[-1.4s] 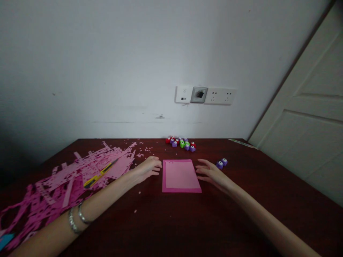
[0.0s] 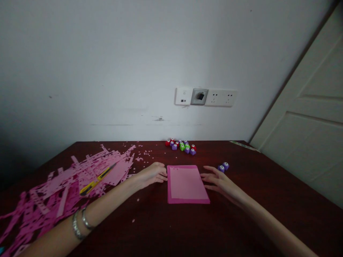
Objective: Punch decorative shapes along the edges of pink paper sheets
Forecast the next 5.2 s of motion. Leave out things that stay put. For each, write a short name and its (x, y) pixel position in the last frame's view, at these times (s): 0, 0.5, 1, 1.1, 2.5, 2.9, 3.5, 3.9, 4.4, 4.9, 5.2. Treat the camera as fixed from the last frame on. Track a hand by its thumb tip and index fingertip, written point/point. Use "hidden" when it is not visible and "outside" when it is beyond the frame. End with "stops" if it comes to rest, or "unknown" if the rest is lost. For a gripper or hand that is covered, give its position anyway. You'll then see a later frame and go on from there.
light pink paper sheet: (187, 182) (187, 182) (187, 182) (187, 182) (187, 182) (187, 182) (188, 183) (189, 187) (188, 189) (188, 188) (187, 187)
purple craft punch: (193, 152) (193, 152) (193, 151) (192, 151) (181, 165) stops
left hand: (168, 173)/(168, 167) (168, 156)/(171, 154) (186, 154)/(188, 158) (186, 154)/(188, 159) (180, 168)/(179, 166) (174, 170)/(174, 168) (173, 174)/(173, 171) (172, 174)/(173, 174) (173, 175)/(171, 175) (174, 172)/(174, 173) (174, 172)/(172, 172)
right hand: (204, 177)/(203, 167) (203, 158)/(199, 154) (192, 154)/(195, 153) (192, 154)/(195, 153) (183, 168)/(182, 167) (183, 166)/(181, 165) (183, 166)/(182, 165) (183, 168)/(181, 165) (185, 169)/(183, 163) (187, 171)/(186, 172) (189, 171)/(190, 173)

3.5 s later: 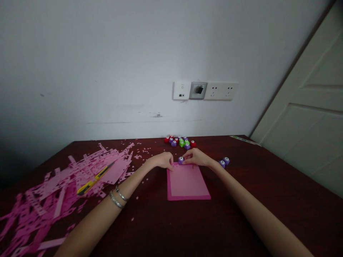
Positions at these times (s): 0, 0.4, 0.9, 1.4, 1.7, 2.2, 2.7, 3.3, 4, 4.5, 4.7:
left hand: (173, 171)/(172, 168) (171, 171)/(172, 171) (173, 172)/(170, 172) (174, 169)/(173, 170) (173, 168)/(171, 169) (174, 168)/(171, 168) (174, 166)/(171, 167) (174, 165)/(171, 166) (180, 152)/(175, 160) (186, 159)/(177, 165) (186, 158)/(177, 164)
right hand: (183, 163)/(182, 161) (183, 164)/(181, 161) (184, 165)/(182, 160) (187, 168)/(186, 168) (189, 167)/(190, 169) (190, 166)/(191, 168) (191, 164)/(191, 166) (191, 162)/(191, 165) (179, 156)/(188, 164) (179, 160)/(187, 167) (178, 160)/(187, 168)

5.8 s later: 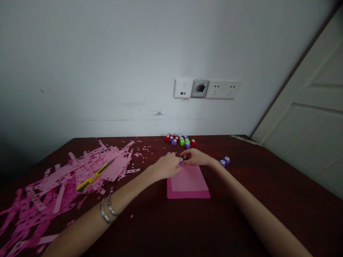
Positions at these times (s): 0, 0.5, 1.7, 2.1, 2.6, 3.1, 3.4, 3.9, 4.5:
purple craft punch: (181, 161) (180, 161) (182, 156) (191, 144) (228, 175) (231, 175) stops
left hand: (180, 167)/(178, 167) (188, 194)/(186, 182) (190, 205)/(187, 181) (190, 206)/(187, 181) (197, 203)/(189, 178) (197, 205)/(189, 179) (182, 161)/(179, 155) (180, 147)/(182, 148) (183, 145)/(185, 148)
right hand: (183, 164)/(179, 157) (182, 164)/(179, 161) (184, 159)/(183, 156) (191, 148)/(192, 145) (229, 179)/(228, 175) (233, 179)/(231, 173) (231, 161)/(228, 157) (189, 146)/(191, 147) (188, 147)/(190, 148)

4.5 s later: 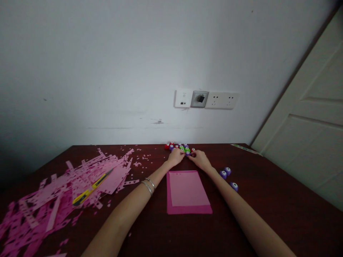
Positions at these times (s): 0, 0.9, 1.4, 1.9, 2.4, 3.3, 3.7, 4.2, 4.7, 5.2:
light pink paper sheet: (188, 188) (188, 188) (188, 188) (188, 187) (190, 194) (189, 195) (189, 195) (186, 192) (186, 189) (186, 187)
purple craft punch: (188, 154) (186, 157) (183, 166) (185, 167) (183, 171) stops
left hand: (184, 155)/(185, 157) (185, 159)/(186, 159) (181, 168)/(182, 166) (194, 218)/(193, 191) (190, 221)/(195, 202) (176, 186)/(171, 178) (171, 178)/(171, 179) (170, 174)/(171, 175) (170, 171)/(170, 173) (171, 170)/(170, 172)
right hand: (189, 157)/(191, 157) (187, 160)/(187, 158) (184, 169)/(182, 165) (186, 170)/(186, 167) (185, 173)/(183, 170) (192, 179)/(191, 178) (192, 176)/(192, 178) (193, 174)/(193, 177) (193, 171)/(193, 174) (192, 171)/(192, 173)

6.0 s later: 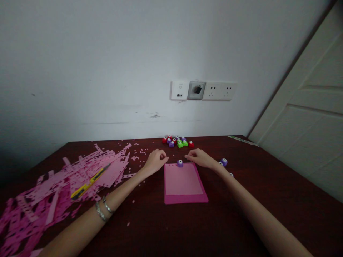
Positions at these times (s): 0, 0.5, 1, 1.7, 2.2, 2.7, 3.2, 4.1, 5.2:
purple craft punch: (180, 163) (180, 163) (180, 164) (180, 165) (180, 163) (180, 163) (188, 156) hidden (214, 155)
left hand: (168, 157)/(166, 159) (184, 157)/(177, 165) (185, 162)/(176, 167) (186, 160)/(177, 166) (184, 174)/(182, 173) (192, 203)/(188, 184) (196, 218)/(190, 188) (195, 219)/(192, 187) (175, 146)/(170, 143)
right hand: (185, 157)/(190, 162) (178, 160)/(188, 167) (179, 165)/(185, 167) (179, 162)/(188, 166) (183, 163)/(183, 161) (182, 166)/(178, 162) (189, 159)/(188, 155) unknown

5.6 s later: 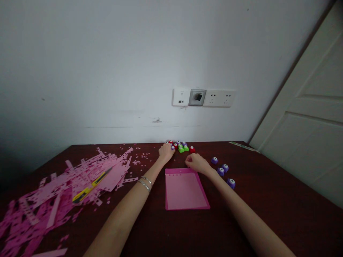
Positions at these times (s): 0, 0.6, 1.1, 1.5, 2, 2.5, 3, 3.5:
purple craft punch: (173, 148) (179, 159) (181, 163) (183, 167) stops
left hand: (175, 150)/(170, 148) (179, 163)/(176, 162) (181, 168)/(180, 166) (182, 171)/(181, 171) (181, 171)/(179, 169) (171, 181)/(172, 176) (171, 176)/(168, 176) (172, 175)/(165, 174)
right hand: (188, 163)/(187, 164) (184, 160)/(181, 157) (185, 168)/(182, 164) (186, 171)/(184, 167) (187, 172)/(185, 167) (193, 177)/(192, 173) (193, 174)/(193, 175) (193, 174)/(195, 176)

